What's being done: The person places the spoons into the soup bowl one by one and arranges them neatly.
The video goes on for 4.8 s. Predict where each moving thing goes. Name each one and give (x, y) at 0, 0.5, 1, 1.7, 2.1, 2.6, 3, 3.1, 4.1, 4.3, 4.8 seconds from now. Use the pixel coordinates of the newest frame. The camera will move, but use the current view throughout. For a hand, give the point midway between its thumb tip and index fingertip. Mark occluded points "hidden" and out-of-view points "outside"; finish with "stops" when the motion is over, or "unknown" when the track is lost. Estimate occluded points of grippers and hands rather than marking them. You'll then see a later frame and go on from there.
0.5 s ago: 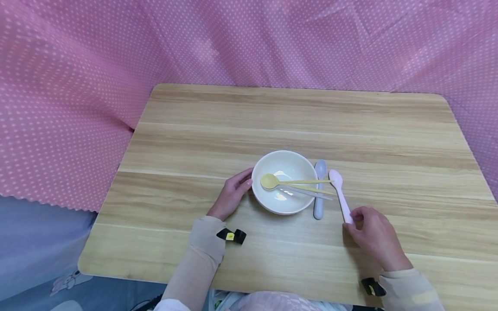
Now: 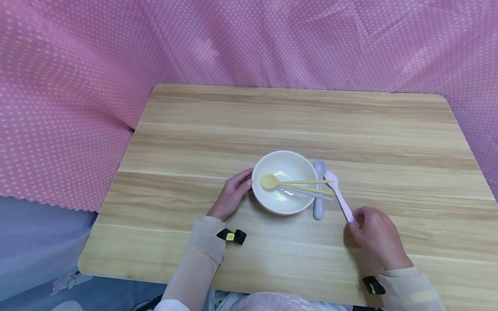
pink plastic spoon: (341, 199) (343, 197) (345, 197) (348, 192) (350, 190) (351, 186) (352, 184) (352, 183) (348, 174) (343, 173) (331, 173)
right hand: (348, 221) (351, 218) (355, 217) (357, 209) (360, 204) (362, 196) (365, 191) (366, 190) (365, 182) (360, 181) (346, 180)

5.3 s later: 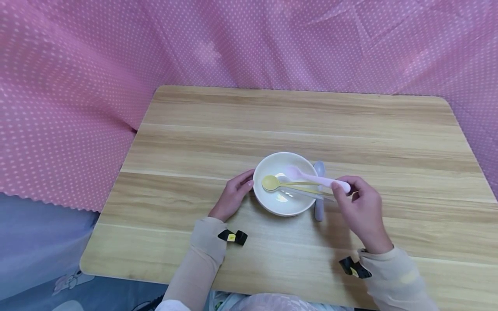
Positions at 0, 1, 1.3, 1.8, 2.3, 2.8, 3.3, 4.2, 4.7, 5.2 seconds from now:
pink plastic spoon: (316, 179) (302, 184) (299, 184) stops
right hand: (332, 184) (317, 185) (313, 186) (312, 186) (313, 185) (315, 186) (316, 186) (328, 198) (319, 207) (317, 209)

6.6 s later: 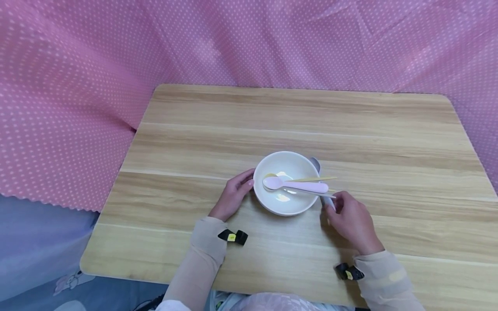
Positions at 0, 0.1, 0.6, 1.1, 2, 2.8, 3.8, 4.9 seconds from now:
blue-grey plastic spoon: (323, 187) (324, 186) (328, 182) (335, 177) (342, 172) (327, 171) (299, 190) (293, 195)
right hand: (325, 203) (326, 202) (335, 196) (346, 187) (358, 180) (345, 181) (316, 194) (308, 203)

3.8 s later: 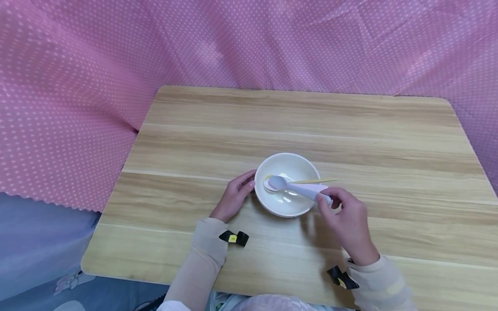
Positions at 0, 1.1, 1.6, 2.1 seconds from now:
right hand: (317, 196) (310, 204) stops

